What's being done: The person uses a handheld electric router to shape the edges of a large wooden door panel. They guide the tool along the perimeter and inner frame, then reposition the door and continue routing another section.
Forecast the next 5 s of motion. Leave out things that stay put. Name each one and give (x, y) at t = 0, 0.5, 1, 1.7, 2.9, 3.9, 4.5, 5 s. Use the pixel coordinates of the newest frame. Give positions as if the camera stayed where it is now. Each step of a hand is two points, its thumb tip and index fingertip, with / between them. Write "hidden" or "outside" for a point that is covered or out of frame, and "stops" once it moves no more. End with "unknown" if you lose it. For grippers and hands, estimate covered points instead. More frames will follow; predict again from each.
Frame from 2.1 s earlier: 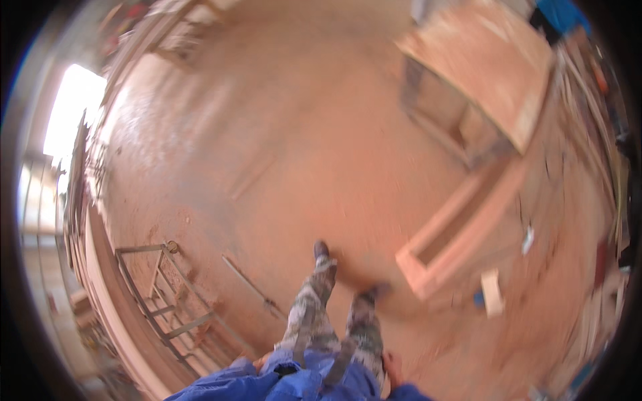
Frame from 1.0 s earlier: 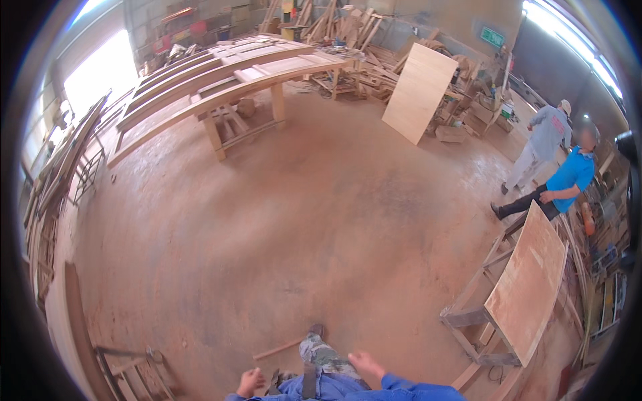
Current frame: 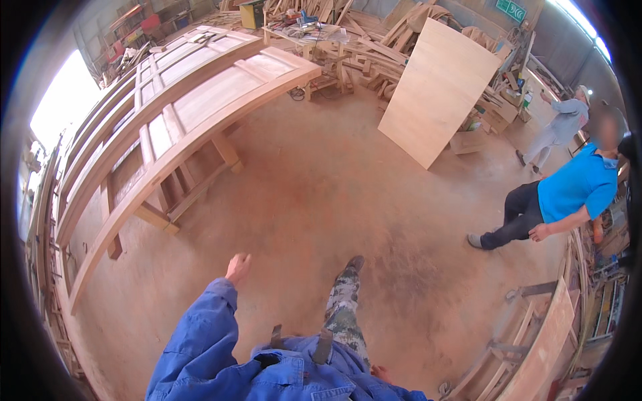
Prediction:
blue and grey circular saw with wooden fence: (307, 20) (307, 20) (307, 20) (305, 25) (324, 1) (346, 26) (351, 30) (376, 20)
black saw power cord with plug: hidden hidden (318, 41) (318, 41) (358, 47) (339, 40) (350, 53) (317, 63)
white power strip: hidden hidden (264, 91) (264, 91) (264, 91) (264, 91) (264, 91) (274, 73)
left hand: (252, 259)/(249, 267) (306, 146)/(304, 147) (302, 68)/(290, 66) (297, 65)/(282, 69) (342, 39)/(343, 40) (329, 23)/(326, 26) (335, 38)/(335, 38) (286, 46)/(286, 52)
right hand: (376, 365)/(372, 369) (410, 169)/(409, 173) (364, 58)/(364, 64) (304, 16)/(307, 20) outside (362, 24)/(360, 31) (367, 33)/(367, 35) (400, 22)/(400, 22)

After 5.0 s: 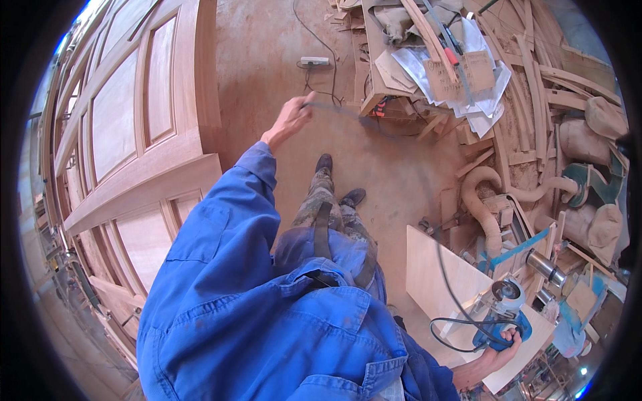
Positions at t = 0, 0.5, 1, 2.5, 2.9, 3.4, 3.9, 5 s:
blue and grey circular saw with wooden fence: (502, 313) (471, 294) (467, 290) (440, 305) (466, 271) (472, 290) (416, 354) (215, 351)
black saw power cord with plug: (386, 130) (444, 113) (399, 157) (384, 146) (412, 119) (334, 104) (386, 281) (305, 320)
white power strip: (315, 61) (360, 153) (416, 183) (416, 183) (416, 183) hidden hidden hidden
left hand: (316, 99)/(310, 114) (396, 83)/(367, 94) (345, 144)/(332, 151) (373, 144)/(349, 148) (393, 95)/(377, 104) (492, 98)/(477, 101) (406, 323)/(407, 318) (337, 354)/(341, 351)
right hand: (517, 331)/(515, 332) (483, 302)/(482, 300) (475, 307)/(475, 304) (444, 316)/(443, 315) (469, 300)/(467, 299) (451, 285)/(449, 283) (410, 341)/(401, 334) (216, 381)/(217, 381)

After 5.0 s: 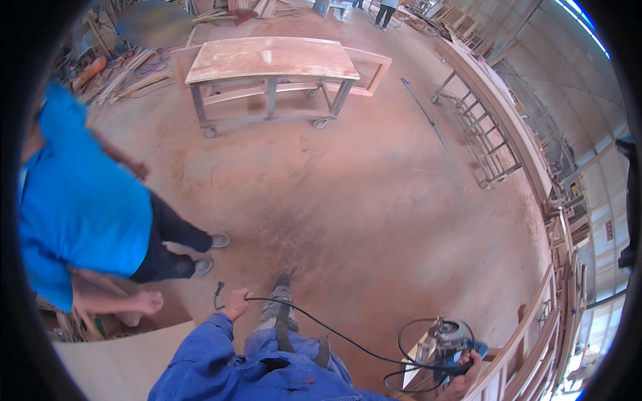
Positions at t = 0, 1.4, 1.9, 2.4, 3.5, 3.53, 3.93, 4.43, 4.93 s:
blue and grey circular saw with wooden fence: (448, 351) (476, 114) (478, 97) (504, 103) (494, 89) (495, 89) (500, 81) (456, 41) outside
black saw power cord with plug: (306, 315) (382, 146) (353, 132) (328, 251) (497, 149) (504, 136) (567, 54) (254, 47) (108, 186)
left hand: (253, 293)/(249, 296) (338, 110)/(340, 117) (308, 128)/(316, 133) (372, 371)/(369, 375) (534, 243)/(524, 233) (533, 222)/(522, 212) unknown
right hand: (474, 350)/(472, 356) (490, 113)/(486, 117) (486, 97)/(486, 101) (512, 90)/(511, 90) (498, 75)/(492, 74) (499, 73)/(493, 73) (486, 63)/(483, 65) (454, 22)/(452, 26) outside

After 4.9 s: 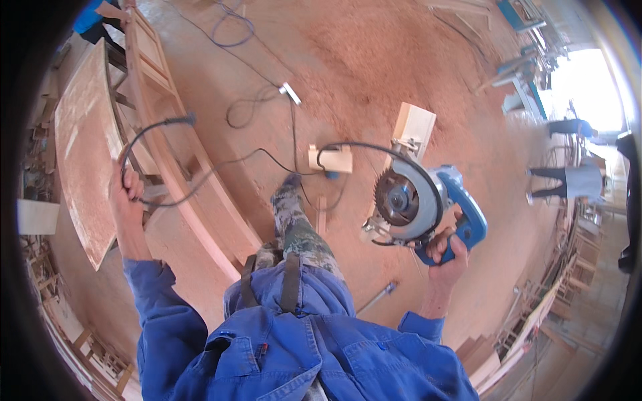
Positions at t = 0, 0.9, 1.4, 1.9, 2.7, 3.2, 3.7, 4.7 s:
blue and grey circular saw with wooden fence: (421, 204) (410, 186) (355, 171) (317, 155) (319, 150) (321, 146) (320, 145) (326, 144)
black saw power cord with plug: (206, 178) (281, 98) (297, 126) (282, 144) (276, 132) (276, 136) (323, 130) (270, 105)
white power strip: (291, 93) (291, 93) (291, 93) (291, 93) (314, 89) (310, 96) (315, 89) (315, 89)
left hand: (114, 163)/(129, 148) (220, 86)/(219, 95) (273, 97)/(265, 101) (299, 106)/(305, 101) (297, 92)/(292, 92) (298, 93)/(296, 92) (319, 127)/(320, 129) (266, 100)/(272, 100)
right hand: (454, 237)/(455, 213) (438, 202)/(439, 193) (374, 170)/(376, 182) (326, 154)/(327, 166) (329, 151)/(329, 162) (328, 147)/(329, 158) (323, 147)/(325, 155) (336, 148)/(336, 151)

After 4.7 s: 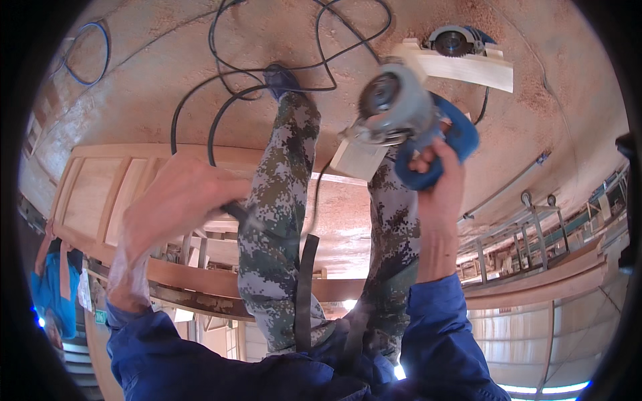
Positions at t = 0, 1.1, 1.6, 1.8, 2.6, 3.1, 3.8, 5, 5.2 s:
blue and grey circular saw with wooden fence: (409, 118) (402, 137) (404, 133) (406, 133) (390, 133) (406, 137) (424, 152) (398, 286) (397, 281)
black saw power cord with plug: (241, 213) (286, 73) (285, 65) (286, 67) (285, 68) (274, 61) (292, 56) (339, 14) (339, 14)
large wooden door panel: (140, 190) (140, 190) (140, 190) (140, 190) (140, 190) (140, 190) (140, 190) (303, 212) (313, 219)
left hand: (225, 209)/(231, 199) outside outside outside outside outside outside (383, 224)/(375, 223) (382, 225)/(369, 225)
right hand: (438, 138)/(438, 128) (433, 179)/(436, 155) (433, 173)/(434, 155) (432, 175)/(434, 156) (414, 166)/(417, 146) (427, 173)/(430, 153) (448, 200)/(452, 174) (419, 326)/(410, 313) (408, 308)/(401, 300)

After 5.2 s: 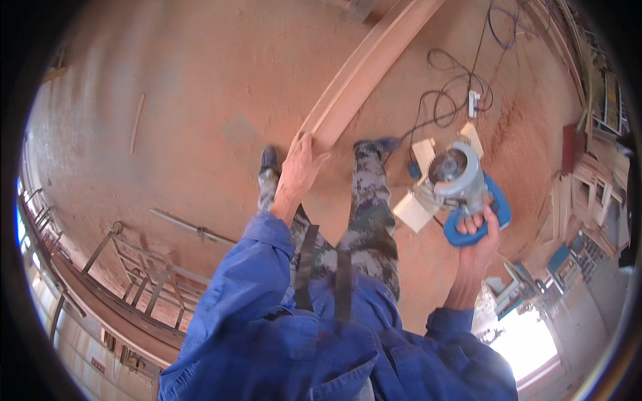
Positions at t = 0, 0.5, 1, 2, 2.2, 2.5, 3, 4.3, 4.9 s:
blue and grey circular saw with wooden fence: (461, 185) (361, 221) (332, 216) (341, 207) (344, 206) (346, 209) (348, 205) (342, 215) (340, 215)
large wooden door panel: (366, 65) (349, 117) stops
left hand: (322, 152)/(308, 134) (272, 224)/(271, 225) (294, 243)/(296, 242) (304, 229)/(312, 236) (304, 229)/(312, 235) (307, 231)/(313, 235) (310, 229)/(315, 232) (304, 235)/(307, 235) (304, 233)/(308, 234)
right hand: (488, 206)/(486, 195) (375, 245)/(380, 233) (336, 237)/(342, 228) (335, 230)/(341, 221) (339, 231)/(344, 224) (343, 229)/(347, 224) (344, 226)/(349, 219) (360, 244)/(343, 234) (364, 245)/(340, 232)

